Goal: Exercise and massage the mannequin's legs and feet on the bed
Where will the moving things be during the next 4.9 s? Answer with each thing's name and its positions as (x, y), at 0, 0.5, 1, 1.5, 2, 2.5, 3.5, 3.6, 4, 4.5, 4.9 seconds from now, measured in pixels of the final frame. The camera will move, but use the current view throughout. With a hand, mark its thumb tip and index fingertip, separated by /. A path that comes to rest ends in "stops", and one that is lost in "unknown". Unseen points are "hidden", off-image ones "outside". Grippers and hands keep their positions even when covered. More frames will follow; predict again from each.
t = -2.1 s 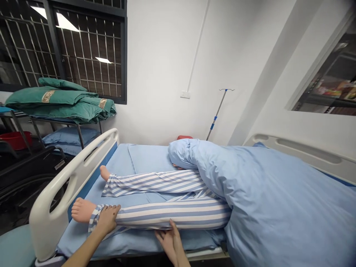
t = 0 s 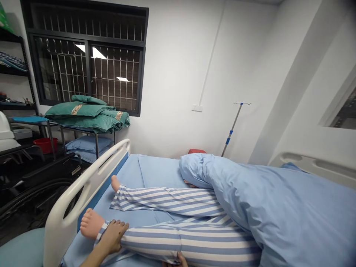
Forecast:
mannequin's left leg in striped pajamas: hidden (170, 244) (183, 223) (196, 215) (184, 222) (170, 233) (171, 243) stops

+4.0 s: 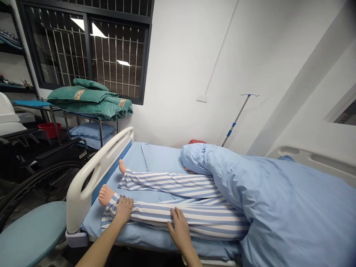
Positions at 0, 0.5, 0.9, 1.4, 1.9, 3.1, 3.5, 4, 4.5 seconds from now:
left hand: (129, 206)/(133, 200) (128, 212)/(133, 200) (128, 220)/(133, 201) (121, 209)/(126, 197) (126, 202)/(128, 196) (133, 203)/(133, 203) (138, 199)/(140, 198) (143, 198)/(141, 202) (144, 197)/(141, 201)
right hand: (169, 222)/(170, 209) (166, 224)/(169, 207) (167, 227)/(169, 207) (169, 230)/(169, 207) unknown

